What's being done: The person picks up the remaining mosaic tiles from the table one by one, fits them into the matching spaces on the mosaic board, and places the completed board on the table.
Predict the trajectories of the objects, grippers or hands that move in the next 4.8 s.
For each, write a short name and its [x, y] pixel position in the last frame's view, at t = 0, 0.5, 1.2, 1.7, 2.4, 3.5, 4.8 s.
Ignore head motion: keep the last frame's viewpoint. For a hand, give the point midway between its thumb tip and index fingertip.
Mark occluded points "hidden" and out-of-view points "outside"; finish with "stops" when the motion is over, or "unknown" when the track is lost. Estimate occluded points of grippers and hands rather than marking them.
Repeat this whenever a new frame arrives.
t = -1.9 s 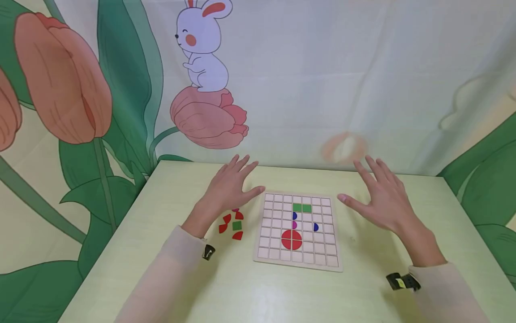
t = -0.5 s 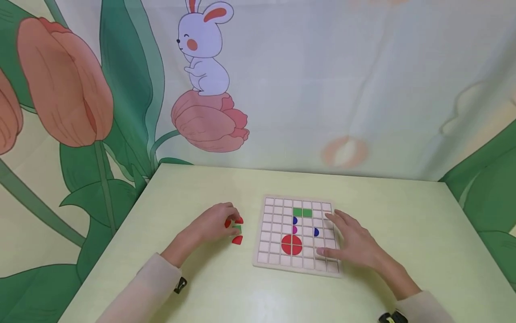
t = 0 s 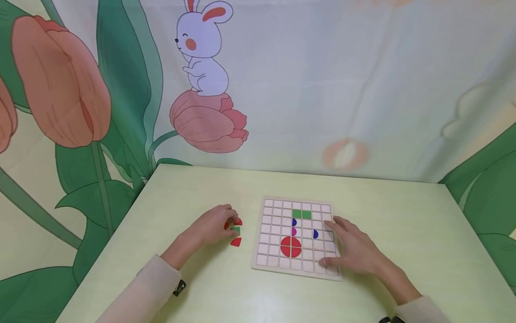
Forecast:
green square tile: [236, 231] [237, 230] [237, 230] [250, 218] [293, 209] [316, 216] [316, 219]
left hand: [240, 225] [239, 227] [239, 224] [252, 212] [291, 202] [314, 209] [258, 200]

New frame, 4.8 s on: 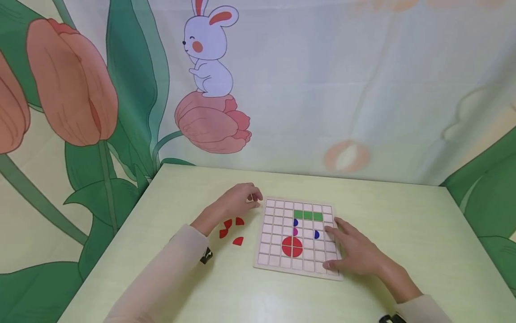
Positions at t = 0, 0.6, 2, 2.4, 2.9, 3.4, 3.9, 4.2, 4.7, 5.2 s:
magenta semicircle tile: [236, 215] [236, 215] [233, 214] [244, 211] [279, 209] [306, 217] [315, 225] stops
left hand: [261, 200] [240, 209] [238, 210] [248, 207] [279, 204] [303, 210] [311, 217] [313, 218] [313, 220] [310, 216]

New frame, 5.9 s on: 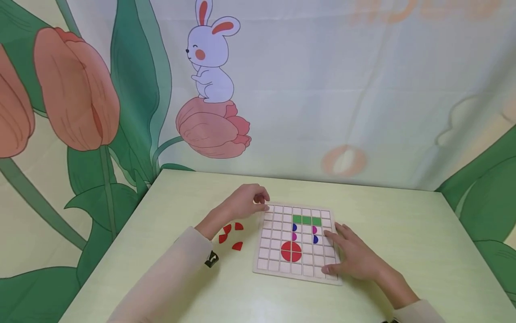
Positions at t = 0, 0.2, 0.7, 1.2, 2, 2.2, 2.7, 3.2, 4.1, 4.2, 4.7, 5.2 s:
red quarter-circle tile: [239, 226] [239, 226] [239, 226] [238, 227] [264, 225] [274, 227] [298, 237] [309, 246] stops
left hand: [267, 202] [255, 207] [241, 220] [241, 223] [265, 219] [274, 220] [295, 229] [303, 238] [302, 239] [302, 239] [304, 241] [306, 242]

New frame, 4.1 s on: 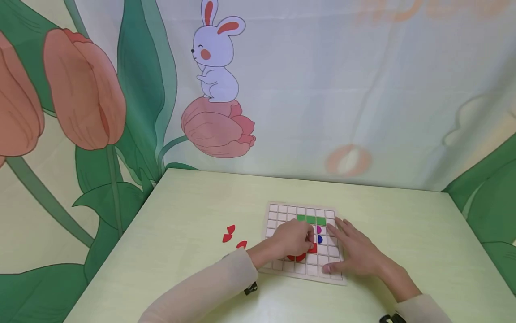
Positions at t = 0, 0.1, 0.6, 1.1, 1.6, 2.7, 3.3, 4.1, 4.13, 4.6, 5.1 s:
red quarter-circle tile: [231, 229] [231, 229] [231, 229] [231, 229] [231, 229] [231, 229] [232, 228] [234, 227] [235, 227] [245, 224] [277, 228]
left hand: [307, 239] [307, 239] [309, 241] [310, 241] [307, 236] [240, 210] [236, 223] [237, 223] [237, 223] [247, 218] [278, 220]

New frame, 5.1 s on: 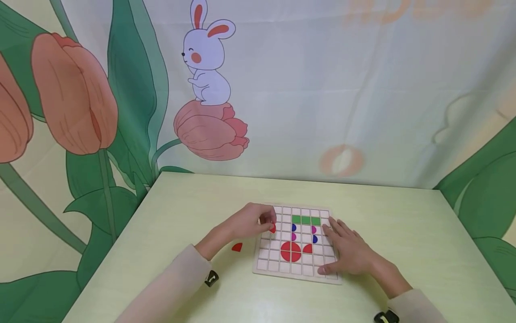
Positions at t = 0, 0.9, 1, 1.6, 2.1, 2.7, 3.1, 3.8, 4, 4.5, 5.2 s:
red quarter-circle tile: [272, 229] [315, 243] [317, 245] [317, 251] stops
red quarter-circle tile: [222, 240] [222, 240] [222, 240] [222, 240] [222, 240] [222, 240] [222, 240] [222, 240] [223, 240] [222, 238] [249, 235]
left hand: [273, 221] [309, 233] [310, 235] [311, 239] [311, 240] [304, 230] [272, 218] [230, 228] [227, 233] [226, 235] [250, 229]

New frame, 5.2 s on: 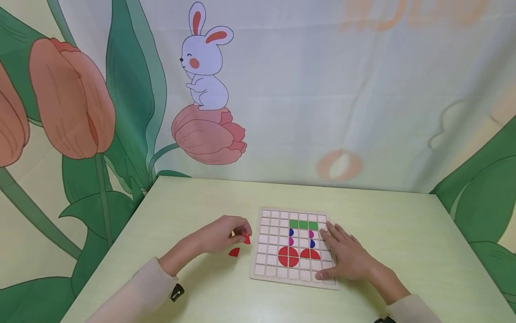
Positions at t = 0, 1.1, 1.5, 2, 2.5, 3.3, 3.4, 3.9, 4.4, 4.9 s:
red quarter-circle tile: [247, 240] [305, 258] [306, 264] stops
left hand: [248, 233] [302, 249] [303, 252] [301, 253] [301, 255] [257, 235] [251, 234] [239, 244] stops

